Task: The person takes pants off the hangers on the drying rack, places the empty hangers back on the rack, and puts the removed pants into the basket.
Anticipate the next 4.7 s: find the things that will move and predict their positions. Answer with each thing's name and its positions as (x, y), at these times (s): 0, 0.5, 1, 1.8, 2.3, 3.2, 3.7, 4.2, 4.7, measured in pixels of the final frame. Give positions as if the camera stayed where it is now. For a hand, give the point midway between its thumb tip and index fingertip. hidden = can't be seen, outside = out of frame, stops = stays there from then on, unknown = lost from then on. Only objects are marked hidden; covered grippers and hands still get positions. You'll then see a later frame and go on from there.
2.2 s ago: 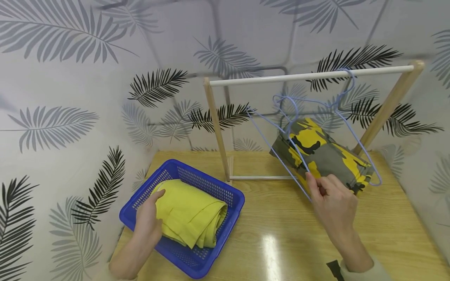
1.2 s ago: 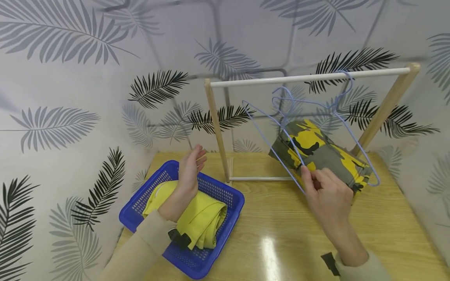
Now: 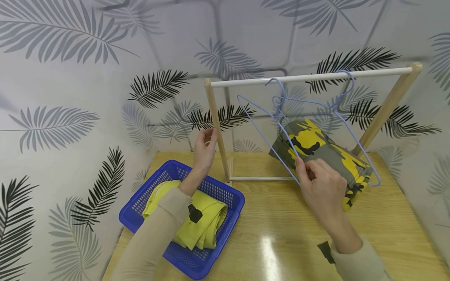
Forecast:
light blue wire hanger: (276, 126) (276, 125) (277, 124) (275, 121) (273, 120) (265, 118) (263, 120) stops
left hand: (218, 131) (220, 131) (221, 135) (221, 141) stops
right hand: (295, 166) (295, 165) (295, 163) (294, 160) (292, 158) (286, 154) (283, 153) stops

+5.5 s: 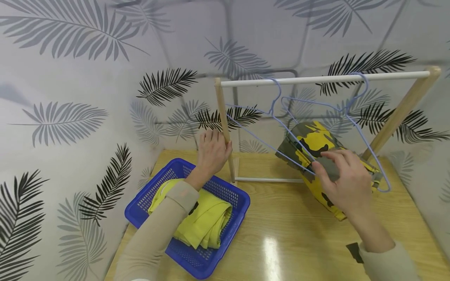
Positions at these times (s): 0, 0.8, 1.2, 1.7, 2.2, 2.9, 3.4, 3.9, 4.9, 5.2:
light blue wire hanger: (345, 120) (345, 120) (345, 120) (344, 121) (344, 120) (346, 121) (349, 121) (352, 118) (361, 115) (366, 117)
yellow and grey camouflage pants: (327, 162) (327, 162) (327, 162) (325, 171) (325, 170) (332, 174) (336, 177) (339, 177) (345, 176) (346, 181)
right hand: (313, 157) (356, 147) (360, 148) (359, 150) (360, 150) (368, 151) (375, 151) (380, 150) (396, 149) (398, 156)

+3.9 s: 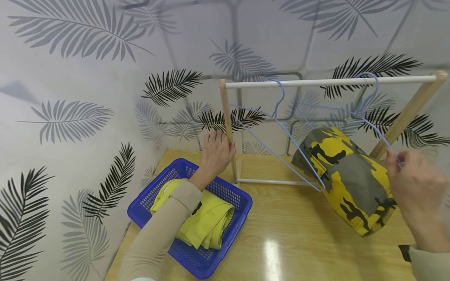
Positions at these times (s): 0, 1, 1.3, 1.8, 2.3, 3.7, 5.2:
light blue wire hanger: (356, 121) (366, 117) (371, 120) (366, 135) (365, 146) (362, 154) (348, 157)
yellow and grey camouflage pants: (347, 178) (353, 177) (354, 182) (348, 193) (346, 199) (340, 207) (331, 209)
left hand: (230, 142) (230, 141) (230, 141) (230, 141) (230, 141) (257, 167) (289, 184)
right hand: (385, 154) (401, 153) (404, 160) (399, 173) (392, 184) (383, 197) (368, 200)

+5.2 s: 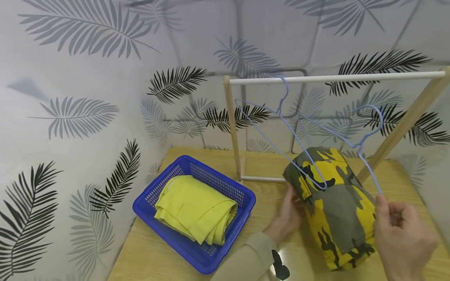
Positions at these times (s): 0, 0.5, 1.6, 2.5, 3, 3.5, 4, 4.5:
light blue wire hanger: (354, 155) (357, 153) (359, 156) (357, 163) (357, 164) (347, 166) (348, 171) (354, 171)
yellow and grey camouflage pants: (335, 206) (334, 203) (327, 210) (324, 211) (323, 207) (322, 204) (322, 204) (323, 208)
right hand: (374, 198) (374, 197) (377, 199) (372, 206) (366, 208) (358, 206) (362, 210) (365, 205)

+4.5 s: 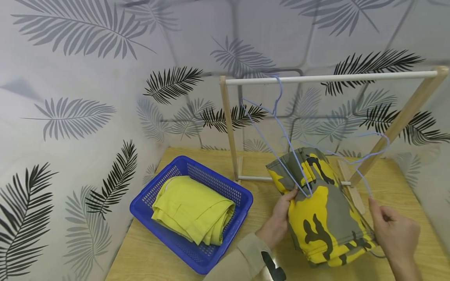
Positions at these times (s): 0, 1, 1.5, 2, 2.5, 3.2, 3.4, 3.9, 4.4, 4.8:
light blue wire hanger: (349, 170) (350, 171) (355, 167) (349, 166) (356, 165) (369, 164) (372, 164) stops
yellow and grey camouflage pants: (320, 207) (318, 209) (317, 210) (317, 214) (314, 217) (295, 223) (294, 224) (286, 222) (275, 221) (267, 217)
left hand: (295, 183) (290, 186) (288, 188) (289, 189) (288, 191) (280, 194) (277, 195) (271, 193) (259, 193) (252, 187)
right hand: (361, 204) (364, 203) (364, 198) (361, 197) (364, 196) (377, 199) (379, 198) (380, 199) stops

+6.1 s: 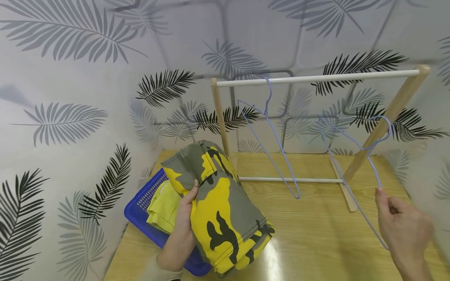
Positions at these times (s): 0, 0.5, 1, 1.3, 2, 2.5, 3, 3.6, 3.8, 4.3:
yellow and grey camouflage pants: (217, 205) (197, 197) (188, 183) (187, 179) (191, 175) (192, 187) (191, 198) (189, 203) stops
left hand: (203, 173) (182, 169) (174, 165) (175, 162) (180, 159) (180, 173) (176, 185) (173, 192) (172, 195) (163, 204)

